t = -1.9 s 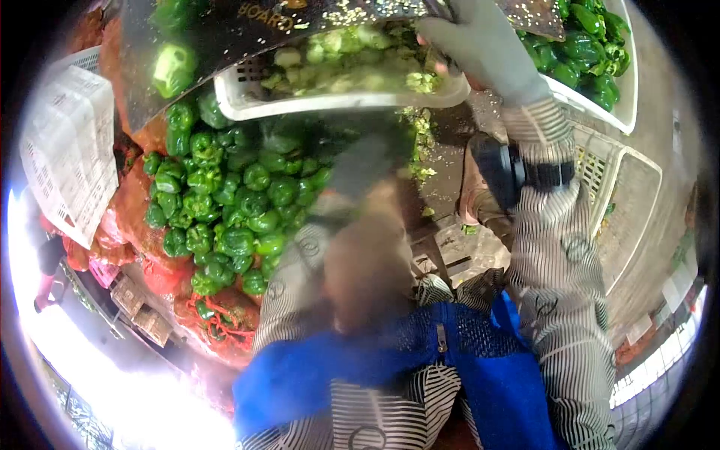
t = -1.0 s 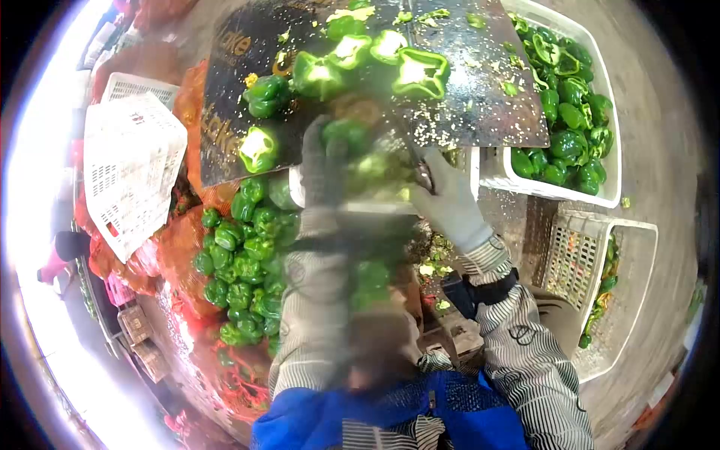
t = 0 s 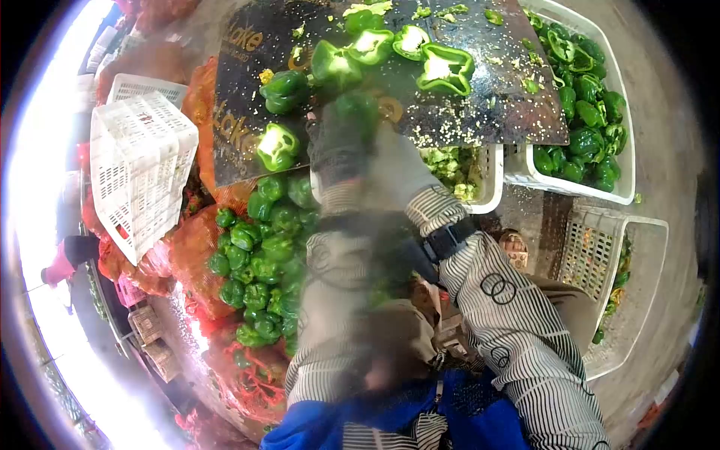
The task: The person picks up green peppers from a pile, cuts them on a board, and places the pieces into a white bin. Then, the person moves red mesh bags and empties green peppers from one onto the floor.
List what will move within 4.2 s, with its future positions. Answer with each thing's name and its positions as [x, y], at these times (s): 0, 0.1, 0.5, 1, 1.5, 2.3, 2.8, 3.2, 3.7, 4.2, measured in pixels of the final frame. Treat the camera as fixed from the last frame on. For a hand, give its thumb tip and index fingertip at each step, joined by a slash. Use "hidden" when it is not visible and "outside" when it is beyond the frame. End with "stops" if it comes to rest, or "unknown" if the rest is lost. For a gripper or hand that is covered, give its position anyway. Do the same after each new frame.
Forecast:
knife with brown handle: hidden hidden hidden [452, 160] [456, 176] hidden hidden [496, 78] [509, 97] [509, 97]
green bell pepper: [356, 112] [356, 111] [377, 110] [379, 103] [382, 96] [382, 96] [382, 96] [382, 96] [374, 92] [373, 94]
dark green bell pepper: hidden hidden hidden [401, 268] [405, 249] [356, 140] [336, 129] [324, 131] [307, 143] [393, 349]
left hand: [357, 135]/[346, 99] [351, 128]/[341, 100] [336, 113]/[331, 102] [394, 251]/[389, 243] [415, 259]/[391, 228] [359, 166]/[324, 127] [323, 129]/[306, 126] [315, 130]/[301, 118] [254, 162]/[266, 136] [399, 364]/[395, 335]
right hand: [374, 159]/[381, 141] [377, 163]/[379, 145] [398, 195]/[405, 147] [450, 197]/[450, 160] [458, 216]/[462, 176] [388, 187]/[393, 169] [408, 180]/[405, 159] [501, 104]/[498, 67] [365, 116]/[341, 97] [414, 371]/[407, 337]

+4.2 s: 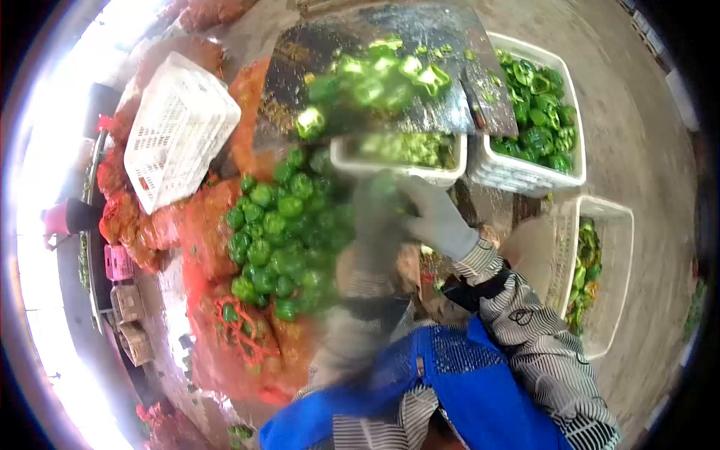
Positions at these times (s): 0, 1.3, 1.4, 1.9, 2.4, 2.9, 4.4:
green bell pepper: [382, 96] [382, 96] [382, 96] [382, 96] [408, 95] [425, 101] [412, 129]
dark green bell pepper: [385, 189] [414, 127] [422, 124] hidden hidden hidden hidden
left hand: [388, 197]/[386, 177] [423, 133]/[409, 111] [418, 115]/[421, 107] [458, 115]/[454, 104] [424, 101]/[411, 83] [424, 92]/[415, 68] [442, 111]/[429, 95]
right hand: [398, 214]/[393, 185] [418, 157]/[415, 132] [425, 150]/[416, 136] [465, 136]/[465, 95] [506, 82]/[505, 66] [452, 115]/[452, 95] [423, 127]/[417, 118]

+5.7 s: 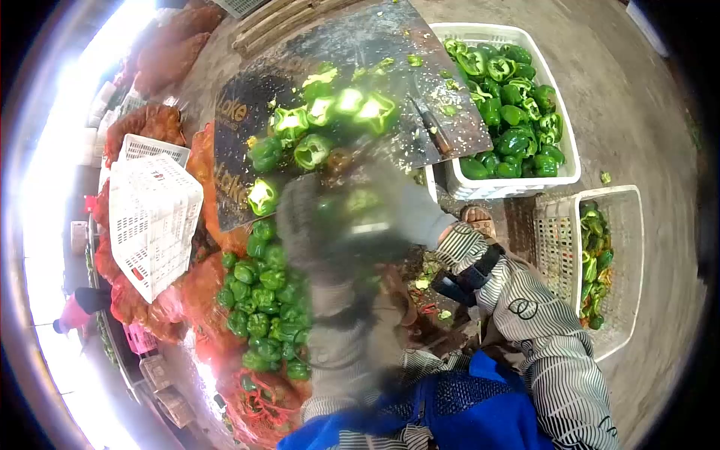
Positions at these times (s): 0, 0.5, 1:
left hand: [339, 190]/[320, 171] [315, 140]/[307, 122] [307, 154]/[304, 143]
right hand: [368, 203]/[370, 173] [488, 115]/[519, 84] [403, 178]/[382, 144]

